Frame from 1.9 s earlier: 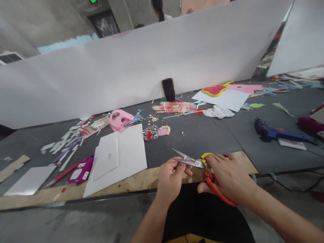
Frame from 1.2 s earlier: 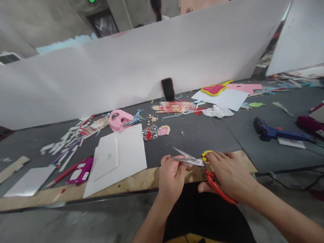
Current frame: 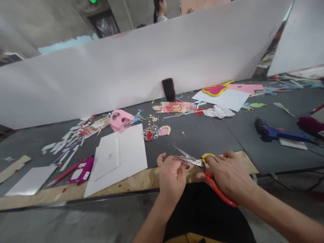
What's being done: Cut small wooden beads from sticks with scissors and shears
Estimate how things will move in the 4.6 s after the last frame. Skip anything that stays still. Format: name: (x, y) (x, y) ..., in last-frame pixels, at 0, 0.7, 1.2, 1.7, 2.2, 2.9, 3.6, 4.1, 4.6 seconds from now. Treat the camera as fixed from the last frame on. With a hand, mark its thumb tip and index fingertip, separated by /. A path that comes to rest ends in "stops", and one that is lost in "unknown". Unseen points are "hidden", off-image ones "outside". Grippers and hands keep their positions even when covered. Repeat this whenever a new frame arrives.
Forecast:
short thin wooden stick: (184, 161) (184, 162) (186, 164) (185, 162) (183, 157) (184, 159) (183, 153) (183, 158) (183, 152)
left hand: (182, 161)/(189, 169) (188, 162)/(192, 174) (193, 164)/(192, 176) (188, 162)/(192, 177) (182, 157)/(187, 163) (185, 160)/(191, 173) (184, 156)/(187, 157) (186, 157)/(191, 167) (183, 153)/(189, 161)
right hand: (199, 168)/(207, 166) (198, 172)/(207, 168) (199, 173)/(209, 168) (199, 168)/(210, 168) (197, 171)/(207, 167) (198, 165)/(207, 164) (198, 164)/(208, 169) (195, 169)/(204, 161) (193, 161)/(205, 165)

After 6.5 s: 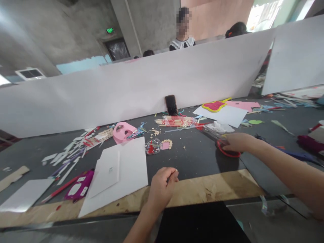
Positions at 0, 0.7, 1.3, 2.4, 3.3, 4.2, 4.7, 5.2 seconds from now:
short thin wooden stick: (177, 171) (173, 177) (172, 177) hidden (184, 163) (178, 168) (186, 178) (182, 182)
left hand: (176, 171)/(178, 177) (172, 177)/(175, 183) (171, 177)/(175, 183) (188, 146)/(192, 150) (196, 168)/(188, 169) (189, 173)/(181, 176) (191, 179)/(195, 178) (191, 180)/(184, 188)
right hand: (221, 134)/(222, 129) (179, 139)/(179, 136) (183, 145)/(183, 143) (225, 168)/(189, 157) (226, 174)/(197, 160) (186, 202)/(191, 163) (192, 194)/(185, 177) (196, 185)/(193, 157)

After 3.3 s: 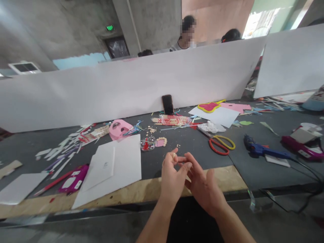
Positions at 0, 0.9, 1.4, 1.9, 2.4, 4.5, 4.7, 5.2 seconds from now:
short thin wooden stick: (175, 157) (169, 162) (176, 172) (172, 175) (181, 183) (168, 167) (169, 170) (169, 169)
left hand: (186, 162)/(179, 162) (179, 167)/(172, 169) (181, 172)/(184, 171) (180, 173)/(174, 180) (186, 181)/(186, 187) (166, 170)/(169, 166) (166, 171)/(168, 170) (166, 170)/(169, 170)
right hand: (211, 167)/(187, 154) (175, 193)/(181, 158) (182, 186)/(176, 171) (185, 178)/(184, 152) (181, 180)/(185, 151) (259, 175)/(254, 160) (229, 151)/(226, 144) (220, 144)/(218, 139)

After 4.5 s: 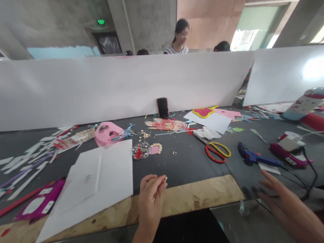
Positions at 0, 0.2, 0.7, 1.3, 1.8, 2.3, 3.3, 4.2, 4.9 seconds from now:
scissors with red and yellow handles: (213, 148) (213, 148) (209, 147) (202, 162) (193, 191) (191, 195) (193, 197) (195, 198) (196, 196)
short thin wooden stick: (165, 179) (166, 182) (166, 182) (164, 180) (166, 175) (171, 180) (172, 182) stops
left hand: (162, 183)/(166, 178) (162, 183)/(165, 182) (162, 182)/(165, 182) (161, 182)/(164, 182) (164, 178)/(165, 177) (173, 180)/(174, 181) (174, 182)/(175, 182) stops
right hand: (256, 185)/(251, 169) (226, 159)/(223, 152) (216, 151)/(214, 146) (217, 174)/(197, 159) (193, 213)/(188, 182) (190, 216)/(185, 185) (195, 208)/(188, 185) (191, 214)/(196, 196) (192, 210)/(197, 192)

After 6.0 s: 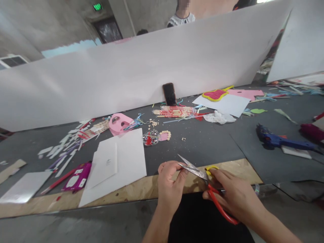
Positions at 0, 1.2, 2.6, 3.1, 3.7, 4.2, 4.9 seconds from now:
right hand: (205, 190)/(208, 175) (201, 194)/(207, 173) (203, 188)/(210, 180) (204, 185)/(213, 185) (204, 186)/(209, 177) stops

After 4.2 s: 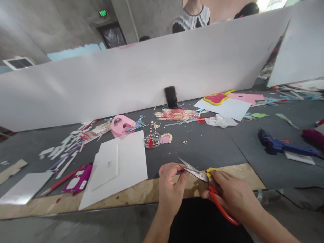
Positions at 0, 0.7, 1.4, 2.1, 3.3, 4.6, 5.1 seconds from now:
right hand: (205, 188)/(213, 184) (205, 190)/(211, 183) (205, 188)/(217, 191) (204, 192)/(213, 183) (204, 189)/(211, 184) (210, 185)/(212, 184) (204, 190)/(211, 182)

